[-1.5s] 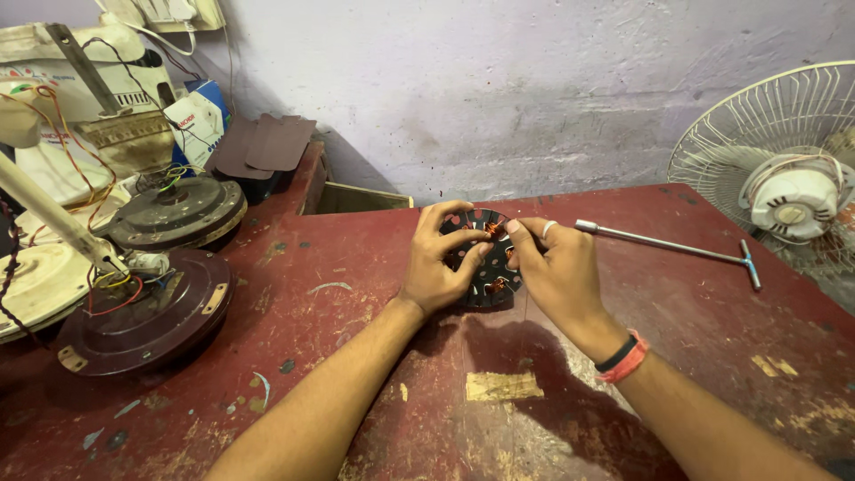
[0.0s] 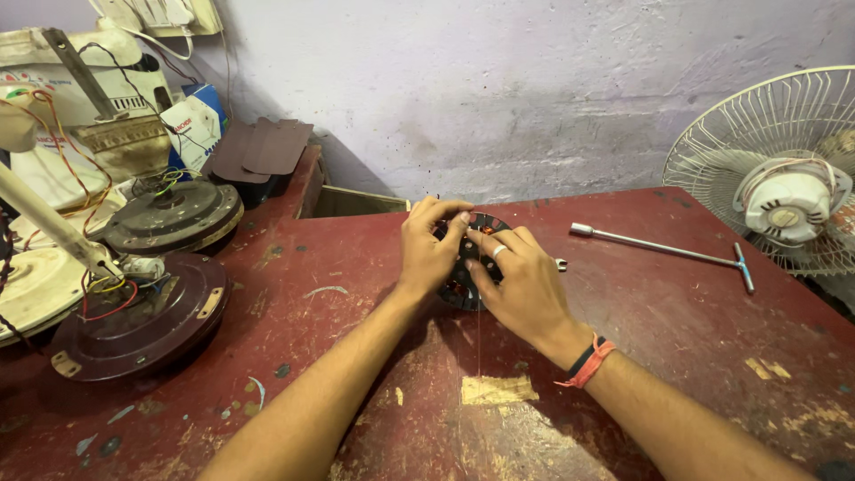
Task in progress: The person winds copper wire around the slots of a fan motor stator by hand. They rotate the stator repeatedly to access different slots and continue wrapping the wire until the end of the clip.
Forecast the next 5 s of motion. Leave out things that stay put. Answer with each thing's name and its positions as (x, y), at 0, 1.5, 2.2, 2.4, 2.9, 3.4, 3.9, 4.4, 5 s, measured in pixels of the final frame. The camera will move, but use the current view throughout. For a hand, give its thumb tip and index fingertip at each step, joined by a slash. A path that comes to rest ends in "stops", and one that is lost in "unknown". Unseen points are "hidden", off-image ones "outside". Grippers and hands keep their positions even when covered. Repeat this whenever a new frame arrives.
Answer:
thin copper wire strand: (480, 314) (495, 358) (503, 228) (503, 227) (496, 233) (492, 236) (487, 246) (478, 247) (479, 342)
left hand: (464, 217)/(468, 208) (467, 211)/(460, 201) (479, 227)/(476, 201) (483, 230)/(477, 203) (484, 229)/(483, 200) (477, 229)/(477, 208) (469, 234)/(471, 214) (468, 231)/(472, 224) (461, 227)/(470, 228)
right hand: (472, 263)/(472, 232) (491, 246)/(477, 260) (510, 226)/(504, 225) (508, 226)/(504, 225) (502, 231)/(498, 228) (504, 232)/(500, 237) (498, 244)/(490, 262) (482, 254)/(482, 279) (456, 283)/(463, 284)

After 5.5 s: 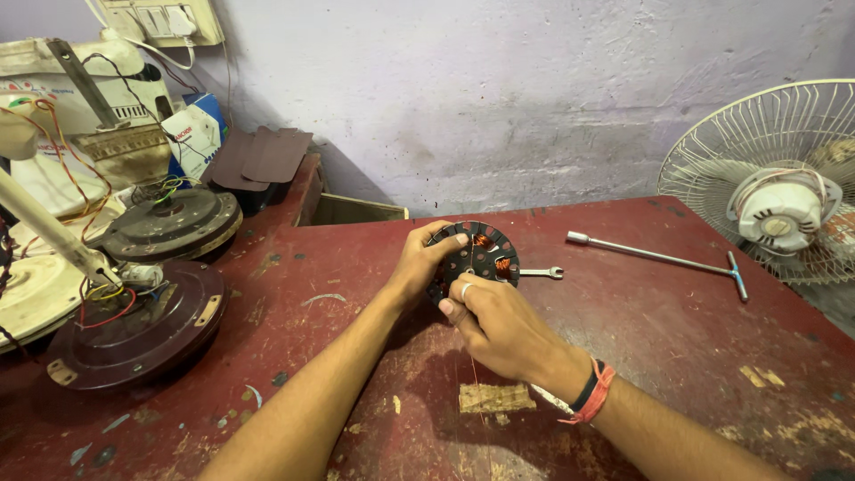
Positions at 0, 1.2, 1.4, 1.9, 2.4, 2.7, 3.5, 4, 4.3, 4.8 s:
black fan motor stator with copper coils: (472, 267) (474, 268) (474, 268) (473, 273) (473, 272) (481, 274) (490, 276) (490, 276) (487, 275) (468, 276)
thin copper wire strand: (473, 363) (472, 365) (471, 373) (455, 301) (476, 262) (482, 285) (500, 293) (493, 289) (488, 290) (433, 335)
left hand: (461, 239)/(466, 239) (472, 244)/(474, 230) (473, 244)/(475, 232) (464, 238)/(472, 231) (467, 240)/(473, 229) (483, 248)/(483, 231) (487, 251)/(499, 231) (491, 259)/(491, 237) (488, 251)/(488, 230) (458, 229)/(472, 235)
right hand: (442, 304)/(462, 309) (444, 300)/(465, 308) (444, 308)/(464, 315) (428, 377)/(451, 381) (515, 234)/(520, 223) (502, 249)/(500, 237) (504, 248)/(502, 242) (524, 250)/(504, 243) (526, 249)/(505, 244) (501, 258)/(488, 259)

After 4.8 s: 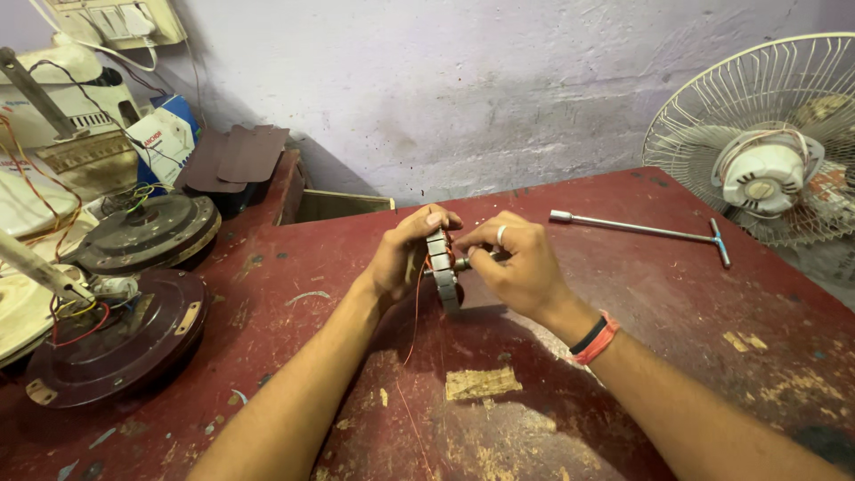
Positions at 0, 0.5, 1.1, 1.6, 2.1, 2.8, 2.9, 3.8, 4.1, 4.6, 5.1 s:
thin copper wire strand: (414, 327) (410, 341) (408, 339) (409, 337) (400, 360) (398, 348) (399, 346) (399, 343) hidden hidden hidden
left hand: (432, 218)/(447, 223) (445, 219)/(470, 218) (446, 221)/(468, 221) (449, 222)/(469, 217) (430, 240)/(472, 213) (450, 259)/(478, 220) (446, 259)/(475, 221) (440, 256)/(471, 221) (444, 257)/(471, 219) (443, 254)/(468, 220) (444, 251)/(458, 218)
right hand: (476, 245)/(464, 247) (465, 248)/(467, 271) (460, 252)/(462, 277) (463, 254)/(465, 274) (465, 249)/(466, 274) (468, 249)/(470, 279) (471, 251)/(467, 278) (469, 258)/(467, 279) (475, 263)/(473, 280) (470, 263)/(475, 278) (476, 258)/(482, 272)

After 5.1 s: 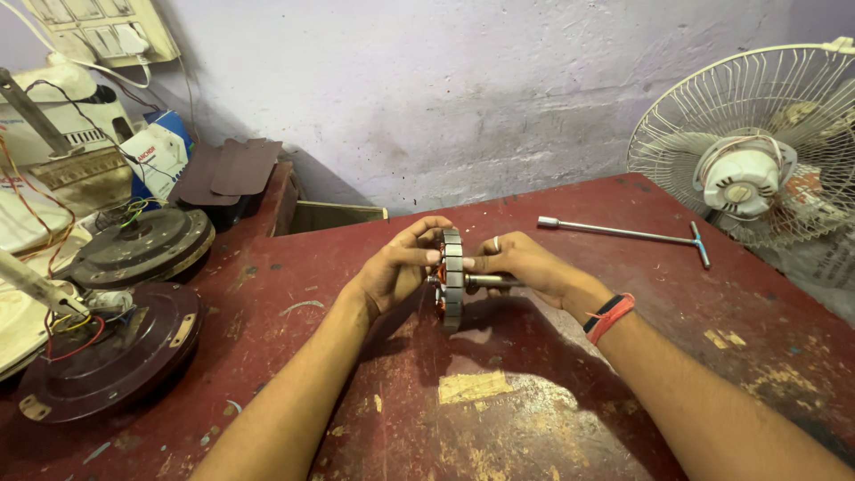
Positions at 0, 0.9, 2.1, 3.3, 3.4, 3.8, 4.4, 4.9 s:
thin copper wire strand: hidden (459, 275) (487, 331) (491, 286) (501, 292) (511, 318) (502, 319) (503, 322)
left hand: (435, 256)/(449, 224) (433, 230)/(415, 233) (448, 251)/(440, 230) (447, 256)/(457, 249) (447, 257)/(459, 248) (457, 245)/(456, 236) (463, 244)/(440, 215) (452, 237)/(456, 220)
right hand: (468, 263)/(474, 276) (467, 234)/(476, 240) (460, 280)/(468, 284) (477, 224)/(472, 236) (481, 219)/(481, 230) (490, 214)/(501, 240) stops

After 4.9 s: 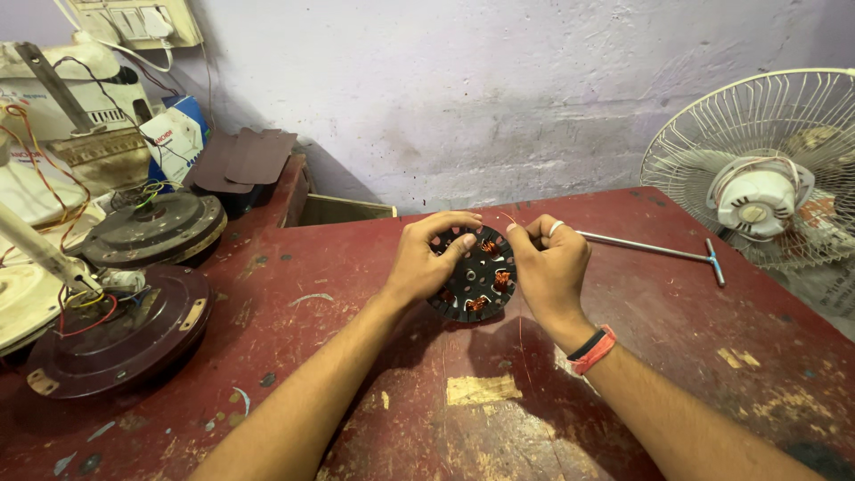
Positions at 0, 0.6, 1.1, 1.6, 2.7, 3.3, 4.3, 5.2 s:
thin copper wire strand: (520, 327) (503, 312) (504, 316) (496, 305) (498, 324) (504, 345) (485, 352) (469, 251)
left hand: (473, 239)/(477, 222) (472, 237)/(476, 220) (464, 234)/(477, 218) (456, 234)/(474, 215) (473, 243)/(472, 222) (459, 243)/(467, 247) (459, 239)/(461, 242) (458, 244)/(466, 238)
right hand: (515, 224)/(519, 249) (495, 236)/(496, 247) (491, 242)/(488, 250) (494, 238)/(489, 256) (496, 252)/(493, 266) (487, 257)/(487, 277) (457, 288)/(472, 313) (493, 225)/(494, 259)

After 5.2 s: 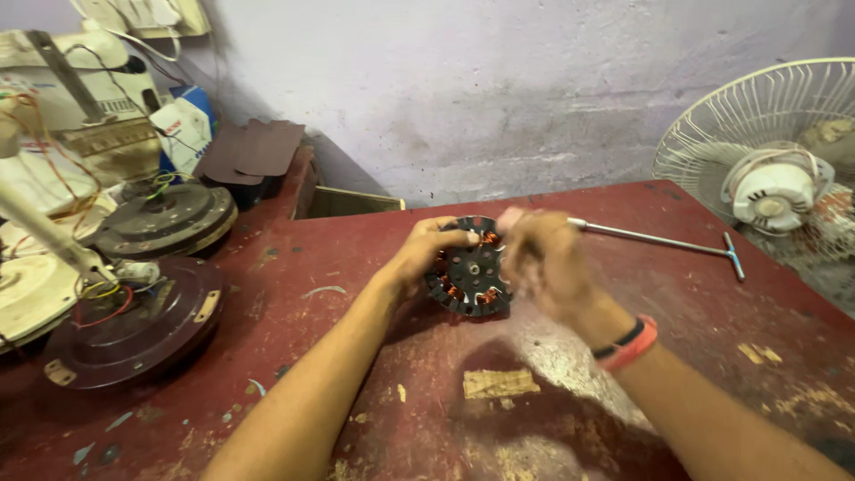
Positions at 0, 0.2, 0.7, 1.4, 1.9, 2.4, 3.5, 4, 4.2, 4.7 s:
thin copper wire strand: (484, 247) (478, 248) (455, 277) (456, 280) (467, 297) (467, 296) (461, 299) (468, 278) (461, 291) (461, 289)
left hand: (471, 240)/(479, 234) (469, 231)/(478, 220) (457, 232)/(458, 210) (454, 239)/(466, 215) (462, 237)/(472, 214) (470, 234)/(476, 228) stops
right hand: (509, 221)/(509, 256) (523, 217)/(528, 205) (483, 240)/(492, 209) (482, 245)/(494, 216) (482, 243)/(484, 238) (490, 247)/(487, 239) (485, 238)/(500, 210) (497, 242)/(494, 225) (489, 245)/(482, 233) (481, 250)/(479, 245)

